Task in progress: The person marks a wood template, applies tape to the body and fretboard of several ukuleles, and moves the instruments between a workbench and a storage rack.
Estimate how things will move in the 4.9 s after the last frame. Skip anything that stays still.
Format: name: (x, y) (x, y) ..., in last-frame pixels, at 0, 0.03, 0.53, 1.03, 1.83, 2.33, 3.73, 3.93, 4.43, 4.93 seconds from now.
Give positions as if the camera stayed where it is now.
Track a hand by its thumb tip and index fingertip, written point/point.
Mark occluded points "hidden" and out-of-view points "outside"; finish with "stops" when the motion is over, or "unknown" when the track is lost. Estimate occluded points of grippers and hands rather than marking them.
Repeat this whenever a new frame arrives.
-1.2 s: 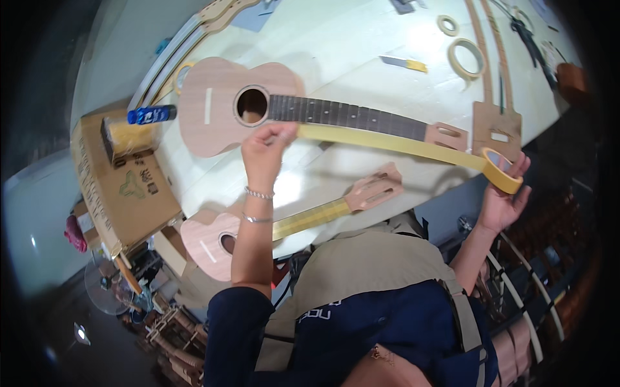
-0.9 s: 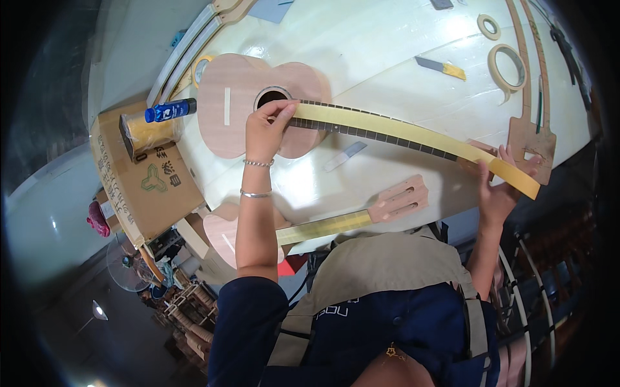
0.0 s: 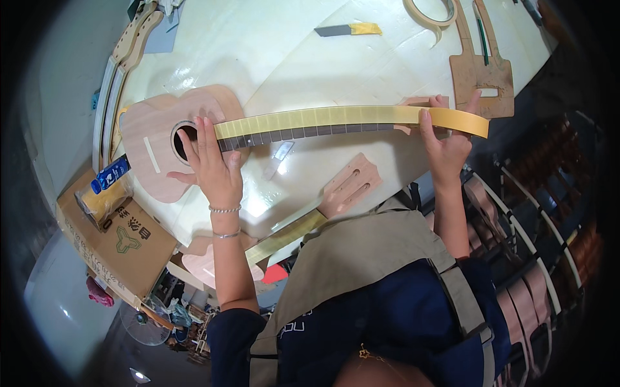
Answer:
yellow masking tape roll: (459, 122) (459, 122) (456, 112) (449, 111) (437, 130) (461, 111) (454, 113) (451, 110) (449, 112) (400, 200)
blade with white-wrapped grip: (279, 159) (279, 159) (321, 137) (376, 112) (344, 139) (324, 156) (324, 156) (340, 151) (374, 115) (372, 106)
left hand: (239, 146)/(207, 119) (240, 145)/(208, 119) (300, 161)/(292, 149) (376, 122)/(359, 89) (376, 139)/(365, 125) (205, 137)/(199, 134) (395, 156)/(410, 124) (327, 153)/(336, 140) (378, 121)/(358, 89) (377, 118)/(362, 85)
right hand: (423, 112)/(474, 90) (422, 112)/(473, 91) (416, 98)/(440, 75) (407, 96)/(424, 71) (406, 130)/(428, 105) (422, 111)/(450, 77) (416, 95)/(458, 75) (414, 94)/(452, 71) (411, 97)/(437, 71) (364, 151)/(360, 133)

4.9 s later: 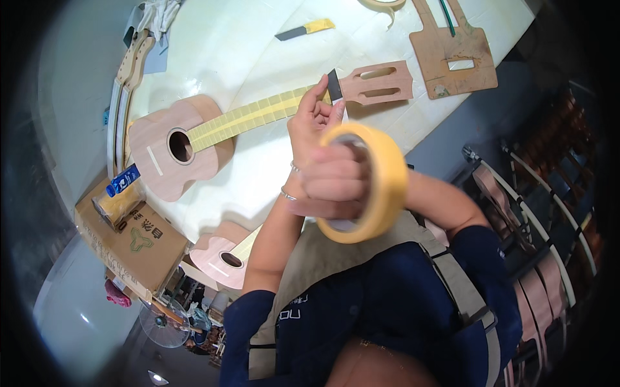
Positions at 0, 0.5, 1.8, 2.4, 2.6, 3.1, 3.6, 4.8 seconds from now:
unfinished wooden ukulele: (213, 131) (213, 131) (157, 201) (446, 219) (437, 197) (474, 196) (485, 206) hidden
unfinished wooden ukulele: (245, 248) (245, 248) (209, 381) (448, 279) (441, 227) (470, 210) (474, 213) hidden
yellow masking tape roll: (360, 182) outside stops
blade with white-wrapped grip: (337, 97) (292, 144) (292, 144) (292, 144) (292, 144) (292, 144) hidden hidden
left hand: (341, 106)/(321, 77) (263, 114)/(252, 97) (153, 358)/(108, 329) (374, 351)/(404, 305) (417, 252)/(427, 223) (376, 211)/(370, 199) (374, 199)/(368, 193) (418, 216)/(428, 203)
right hand: (323, 138)/(314, 121) (310, 240)/(308, 216) (155, 333)/(117, 306) (450, 232)/(458, 226) (442, 199)/(444, 199) (480, 205)/(479, 204) (488, 223)/(485, 225) (449, 214)/(449, 213)

